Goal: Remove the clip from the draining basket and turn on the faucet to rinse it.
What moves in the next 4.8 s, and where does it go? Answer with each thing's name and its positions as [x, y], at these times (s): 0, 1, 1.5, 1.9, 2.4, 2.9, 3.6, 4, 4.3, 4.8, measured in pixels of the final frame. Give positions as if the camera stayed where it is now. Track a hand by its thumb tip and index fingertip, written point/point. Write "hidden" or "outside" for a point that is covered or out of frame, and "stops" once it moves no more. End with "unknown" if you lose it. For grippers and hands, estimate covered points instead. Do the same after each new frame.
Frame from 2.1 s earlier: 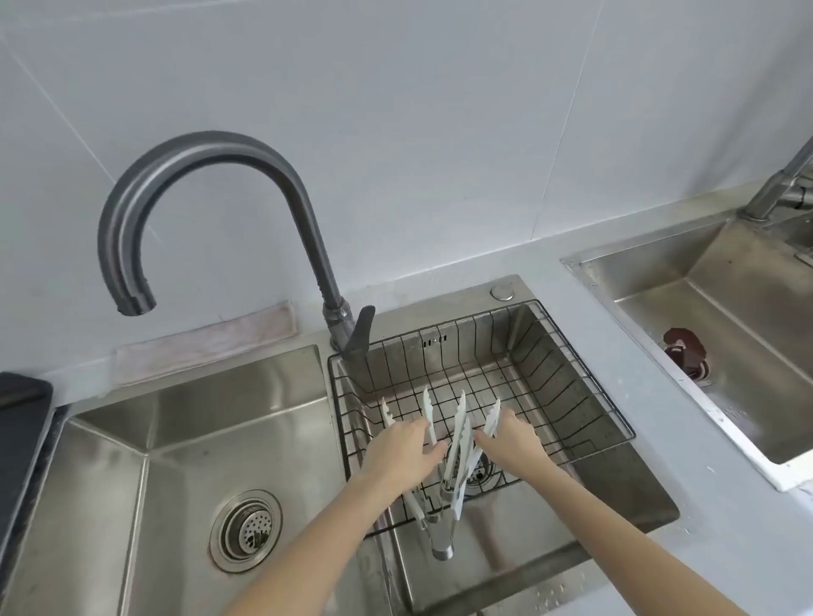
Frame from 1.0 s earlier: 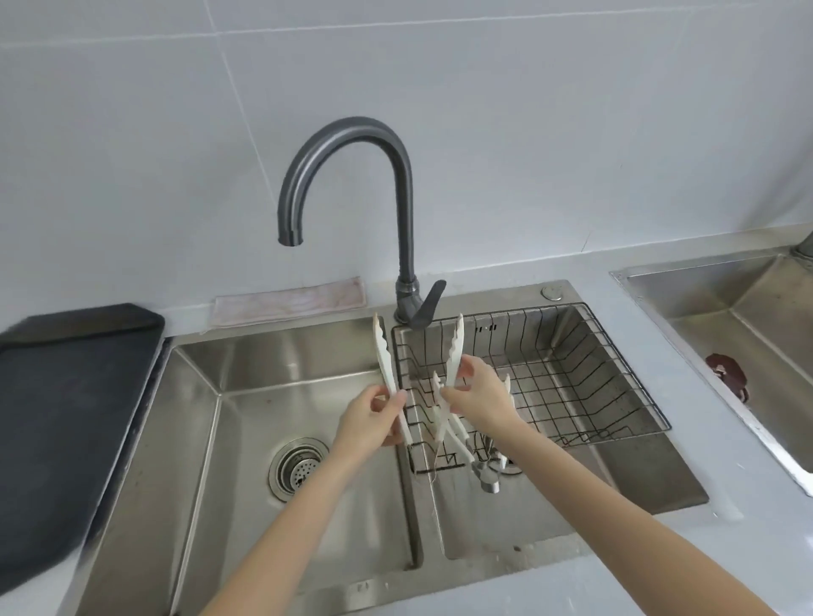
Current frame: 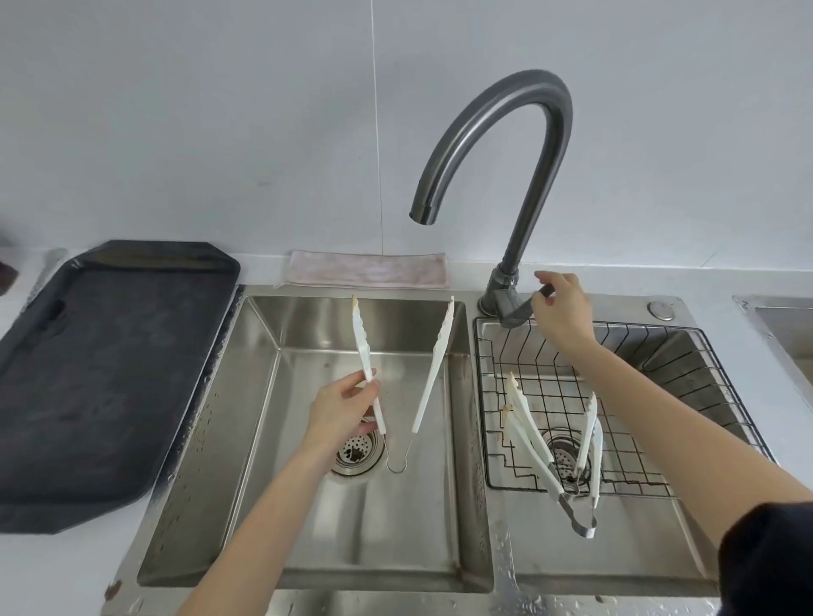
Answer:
white tongs with metal hinge: [401, 381] [385, 397] [361, 408] [359, 408] [359, 374] [383, 379] [417, 390] [432, 385] [443, 358] [440, 356]
left hand: [378, 378]/[381, 367] [362, 400]/[365, 385] [348, 410]/[349, 410] [345, 411]/[347, 411] [349, 387]/[344, 370] [367, 391]/[379, 393] [409, 363]/[411, 365] [402, 346]/[413, 348] [412, 360]/[423, 351] [414, 341]/[423, 322]
right hand: [543, 293]/[539, 271] [456, 333]/[445, 328] [394, 354]/[383, 357] [399, 350]/[381, 354] [398, 308]/[381, 309] [400, 290]/[401, 311] [427, 393]/[412, 399] [465, 358]/[455, 356] [455, 326]/[456, 306] [459, 360]/[457, 344]

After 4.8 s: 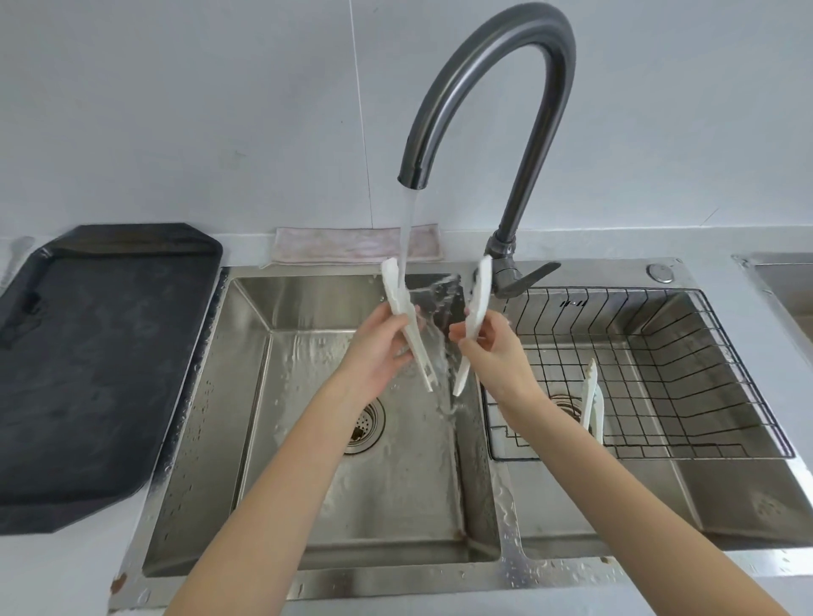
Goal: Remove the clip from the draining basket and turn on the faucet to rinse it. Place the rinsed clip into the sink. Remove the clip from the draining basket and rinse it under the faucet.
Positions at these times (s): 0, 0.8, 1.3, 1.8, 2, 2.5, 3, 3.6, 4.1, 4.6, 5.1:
white tongs with metal hinge: [440, 333] [383, 339] [367, 335] [381, 418] [385, 441] [382, 450] [383, 456] stops
white tongs with metal hinge: [565, 408] [565, 408] [565, 408] [565, 408] [565, 408] [565, 408] [565, 408] [565, 408] [556, 417] [564, 403] [497, 395]
left hand: [411, 318]/[419, 298] [343, 310]/[348, 300] [345, 331]/[333, 293] [356, 408]/[347, 389] [360, 431]/[351, 415] [357, 429]/[349, 418] [414, 380]/[412, 360] [545, 395]/[533, 390] [566, 399]/[531, 395] [558, 389]/[552, 401] [486, 413]/[467, 376]
right hand: [459, 335]/[456, 318] [402, 324]/[402, 313] [391, 308]/[386, 316] [396, 395]/[402, 400] [399, 421]/[403, 423] [405, 424]/[413, 422] [452, 382]/[448, 361] [591, 395]/[584, 380] [580, 405]/[591, 393] [583, 379]/[598, 364] [524, 373]/[544, 345]

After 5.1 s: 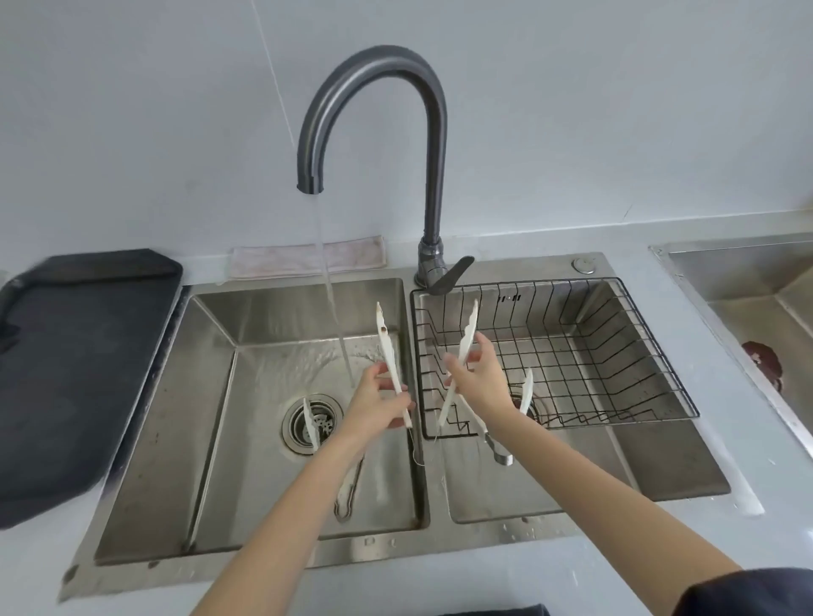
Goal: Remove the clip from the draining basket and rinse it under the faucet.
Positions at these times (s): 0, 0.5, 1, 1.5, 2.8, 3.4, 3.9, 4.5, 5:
white tongs with metal hinge: [426, 378] [332, 374] [304, 360] [302, 370] [356, 341] [379, 349] [378, 368] [355, 360] [364, 345]
left hand: [410, 392]/[396, 363] [304, 368]/[305, 370] [281, 358]/[280, 353] [272, 365]/[283, 363] [337, 339]/[349, 338] [353, 340]/[366, 342] [344, 326]/[345, 344] [340, 298]/[342, 306] [338, 311]/[344, 301]
right hand: [443, 354]/[466, 331] [354, 344]/[353, 330] [351, 292]/[331, 307] [329, 285]/[325, 300] [344, 271]/[368, 248] [381, 272]/[393, 263] [398, 296]/[397, 301] [389, 329]/[374, 340] [400, 302]/[396, 301]

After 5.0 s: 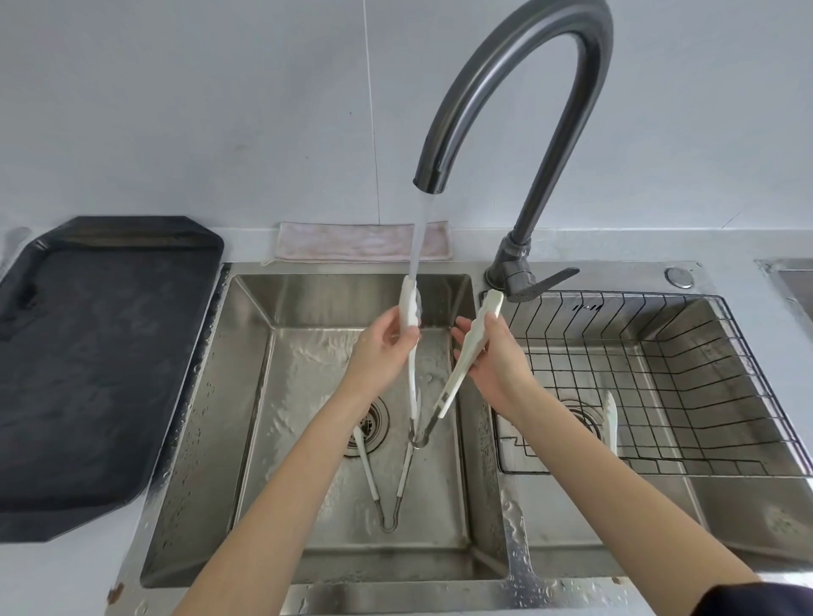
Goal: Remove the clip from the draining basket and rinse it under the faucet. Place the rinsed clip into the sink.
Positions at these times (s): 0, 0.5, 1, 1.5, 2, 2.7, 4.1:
white tongs with metal hinge: [437, 358] [403, 336] [394, 366] [383, 434] [381, 467] [383, 463] [386, 450]
left hand: [419, 323]/[424, 310] [356, 318]/[370, 323] [370, 358]/[348, 330] [356, 425]/[347, 395] [355, 457]/[353, 439] [358, 451]/[353, 432] [507, 395]/[502, 356]
right hand: [486, 314]/[473, 308] [401, 281]/[404, 264] [424, 300]/[417, 307] [416, 382]/[413, 387] [418, 413]/[413, 419] [421, 417]/[423, 423] [564, 388]/[556, 352]

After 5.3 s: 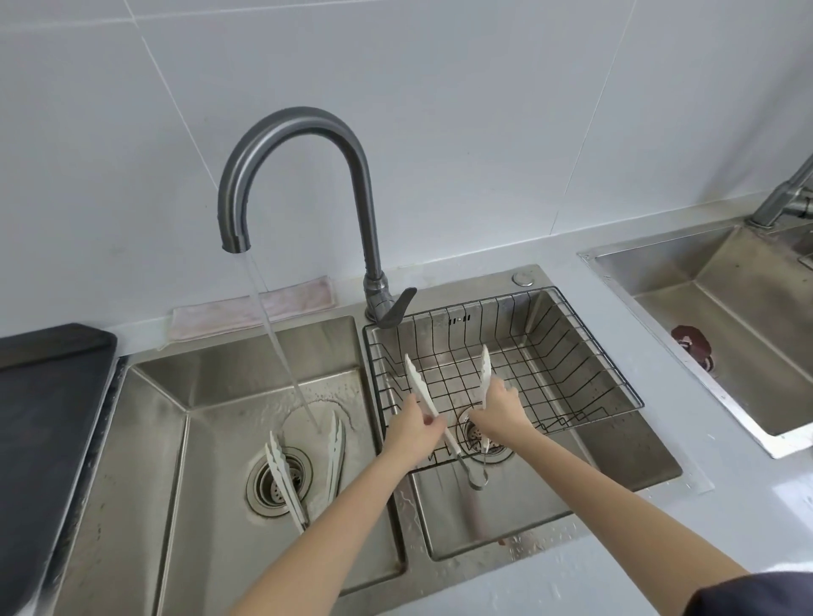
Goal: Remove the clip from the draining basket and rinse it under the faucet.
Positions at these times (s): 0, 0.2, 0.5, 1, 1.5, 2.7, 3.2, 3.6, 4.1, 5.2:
white tongs with metal hinge: [457, 413] [442, 408] [380, 405] [275, 408] [233, 412] [223, 413] [250, 397] [300, 374] [315, 377] [314, 383]
left hand: [442, 409]/[426, 396] [417, 397]/[407, 390] [354, 403]/[350, 393] [248, 405]/[240, 399] [199, 395]/[200, 394] [189, 402]/[209, 410] [227, 395]/[249, 397] [287, 380]/[307, 378] [289, 370]/[295, 374] [259, 300]/[279, 312]
right hand: [476, 408]/[485, 388] [456, 404]/[467, 382] [409, 377]/[405, 377] [306, 360]/[298, 357] [277, 345]/[262, 361] [257, 324]/[252, 335] [273, 331]/[253, 344] [299, 333]/[279, 348] [338, 337]/[329, 353] [340, 362]/[316, 378]

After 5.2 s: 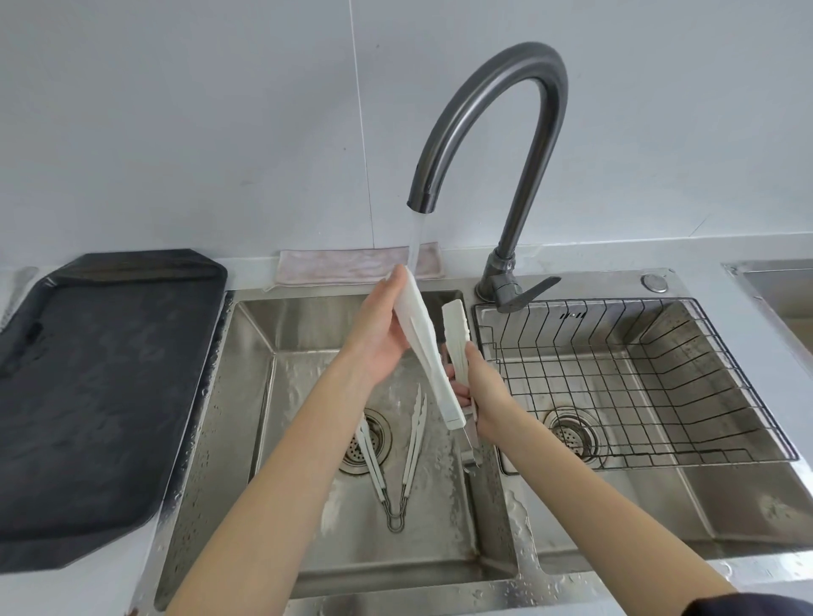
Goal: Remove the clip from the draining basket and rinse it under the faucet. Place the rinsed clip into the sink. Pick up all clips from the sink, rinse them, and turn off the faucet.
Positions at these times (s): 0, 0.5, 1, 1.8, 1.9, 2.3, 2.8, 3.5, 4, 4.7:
white tongs with metal hinge: [393, 455] [393, 455] [393, 455] [393, 455] [393, 455] [393, 455] [393, 455] [387, 449] [387, 437] [382, 369]
white tongs with metal hinge: [391, 465] [391, 465] [391, 465] [391, 465] [391, 465] [391, 465] [391, 465] [386, 456] [387, 444] [379, 376]
white tongs with metal hinge: [446, 363] [417, 400] [391, 458] [390, 470] [390, 470] [385, 472] [384, 468] [385, 461] [384, 446] [384, 357]
left hand: [409, 266]/[421, 281] [367, 340]/[371, 334] [365, 438]/[344, 407] [373, 461]/[359, 438] [373, 459]/[359, 440] [360, 466]/[355, 451] [364, 464]/[365, 443] [383, 442]/[354, 439] [375, 433]/[357, 426] [376, 379]/[371, 364]
right hand: [466, 343]/[440, 356] [445, 384]/[432, 384] [408, 436]/[412, 425] [406, 450]/[432, 451] [404, 450]/[432, 449] [400, 450]/[426, 441] [398, 446]/[420, 435] [395, 439]/[424, 428] [394, 424]/[427, 409] [386, 339]/[389, 338]

